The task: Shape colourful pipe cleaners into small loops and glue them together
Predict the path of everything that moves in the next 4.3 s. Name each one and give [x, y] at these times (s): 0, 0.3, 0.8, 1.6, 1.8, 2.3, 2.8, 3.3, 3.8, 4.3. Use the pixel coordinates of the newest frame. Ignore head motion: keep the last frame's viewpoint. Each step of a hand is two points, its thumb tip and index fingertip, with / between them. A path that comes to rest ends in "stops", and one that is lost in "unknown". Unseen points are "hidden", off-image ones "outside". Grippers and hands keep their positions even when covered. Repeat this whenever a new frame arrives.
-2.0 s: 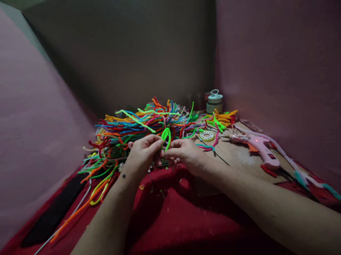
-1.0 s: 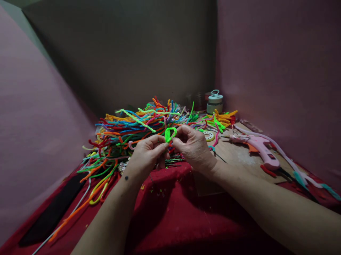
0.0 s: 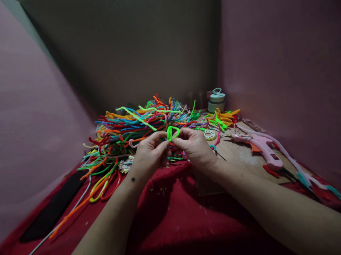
neon green pipe cleaner: [172, 134] [172, 134] [176, 139] [174, 142] [174, 142] [175, 141] [174, 143] stops
left hand: [174, 142]/[173, 135] [173, 141]/[174, 137] [177, 145]/[172, 149] [166, 144]/[163, 146] [171, 142]/[168, 135] [179, 148]/[176, 147] [179, 149]/[168, 155] [177, 149]/[166, 156] [177, 149]/[168, 157] [176, 147]/[169, 154]

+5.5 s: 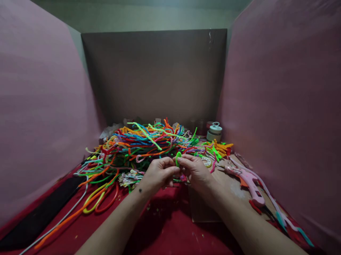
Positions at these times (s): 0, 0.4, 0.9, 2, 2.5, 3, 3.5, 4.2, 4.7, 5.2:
neon green pipe cleaner: [178, 159] [175, 174] [172, 165] [173, 173] [173, 173] [178, 159] [179, 160] [181, 158] [184, 157] [177, 159]
left hand: [180, 165]/[176, 170] [174, 160]/[174, 163] [175, 163]/[171, 170] [174, 163]/[172, 169] [173, 163]/[172, 167] [175, 162]/[176, 165] [172, 170]/[171, 175] [183, 169]/[185, 168] [188, 174]/[184, 179] [173, 160]/[173, 161]
right hand: [178, 159]/[176, 161] [171, 167]/[169, 174] [170, 171]/[170, 177] [169, 174]/[169, 182] [171, 174]/[170, 181] [176, 163]/[173, 166] [176, 163]/[180, 172] [178, 161]/[179, 162] [182, 157]/[183, 160] [175, 162]/[175, 168]

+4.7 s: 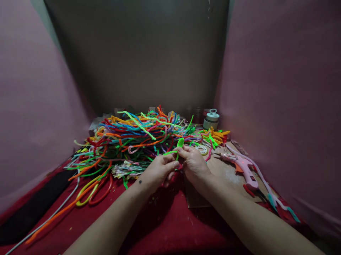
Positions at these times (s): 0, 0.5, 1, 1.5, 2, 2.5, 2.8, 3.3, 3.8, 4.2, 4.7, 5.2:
neon green pipe cleaner: [179, 147] [171, 149] [168, 154] [167, 162] [167, 160] [168, 161] [170, 155] [174, 151] [181, 143] [182, 144] [175, 151] [172, 151]
left hand: [183, 164]/[179, 169] [167, 150]/[167, 151] [168, 156]/[169, 153] [168, 164]/[171, 157] [168, 155]/[168, 158] [170, 153]/[169, 159] [167, 149]/[166, 153] [168, 158]/[163, 164] [178, 156]/[176, 157] [180, 157]/[180, 161] [171, 151]/[169, 156] [172, 156]/[171, 156]
right hand: [177, 147]/[178, 150] [169, 152]/[169, 158] [166, 161]/[171, 167] [166, 170]/[170, 171] [166, 166]/[170, 170] [166, 164]/[173, 168] [168, 159]/[173, 165] [172, 152]/[176, 161] [178, 144]/[179, 149] [178, 144]/[182, 150] [174, 148]/[176, 155] [173, 153]/[173, 156]

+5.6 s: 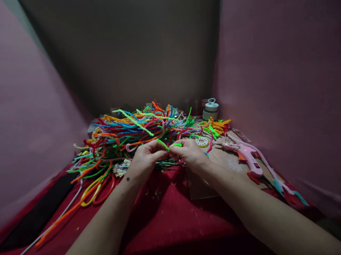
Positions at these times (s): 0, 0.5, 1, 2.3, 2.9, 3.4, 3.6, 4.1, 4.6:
left hand: [169, 151]/[169, 152] [168, 148]/[169, 151] [167, 152]/[168, 156] [169, 154]/[169, 161] [165, 152]/[170, 163] [163, 154]/[167, 152] [165, 150]/[168, 144] [168, 150]/[169, 150] [170, 150]/[170, 151]
right hand: [170, 150]/[171, 155] [171, 148]/[171, 151] [171, 150]/[169, 153] [173, 150]/[176, 153] [171, 151]/[170, 152] [175, 148]/[181, 149] [175, 146]/[180, 147] [174, 143]/[174, 145] [173, 139]/[170, 141]

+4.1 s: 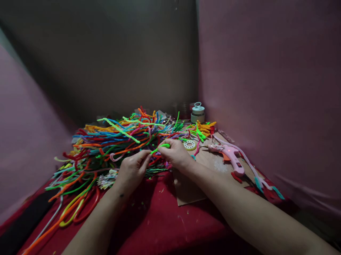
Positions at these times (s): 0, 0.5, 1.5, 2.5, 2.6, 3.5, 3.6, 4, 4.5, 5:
neon green pipe cleaner: [159, 148] [155, 151] [169, 153] [175, 161] stops
left hand: [154, 157]/[155, 157] [155, 157]/[156, 158] [162, 161]/[165, 162] [164, 168]/[168, 167] stops
right hand: [159, 150]/[159, 152] [158, 146]/[155, 148] [195, 124]/[194, 123] unknown

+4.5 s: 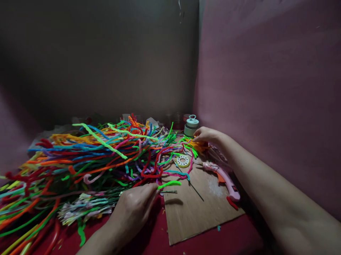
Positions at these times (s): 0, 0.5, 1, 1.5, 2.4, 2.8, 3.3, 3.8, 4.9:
neon green pipe cleaner: [169, 183] [169, 183] [169, 180] [177, 122] hidden hidden hidden hidden hidden
left hand: [157, 194]/[160, 193] [157, 193]/[160, 192] [157, 192]/[161, 190] [172, 132]/[169, 137] [200, 196]/[199, 190] unknown
right hand: [196, 142]/[193, 138] [198, 139]/[193, 136] [201, 127]/[195, 125] [134, 215]/[140, 212] [148, 211]/[150, 213] [148, 206]/[148, 210] [141, 193]/[138, 193] [141, 186]/[138, 187] [155, 185]/[155, 189]

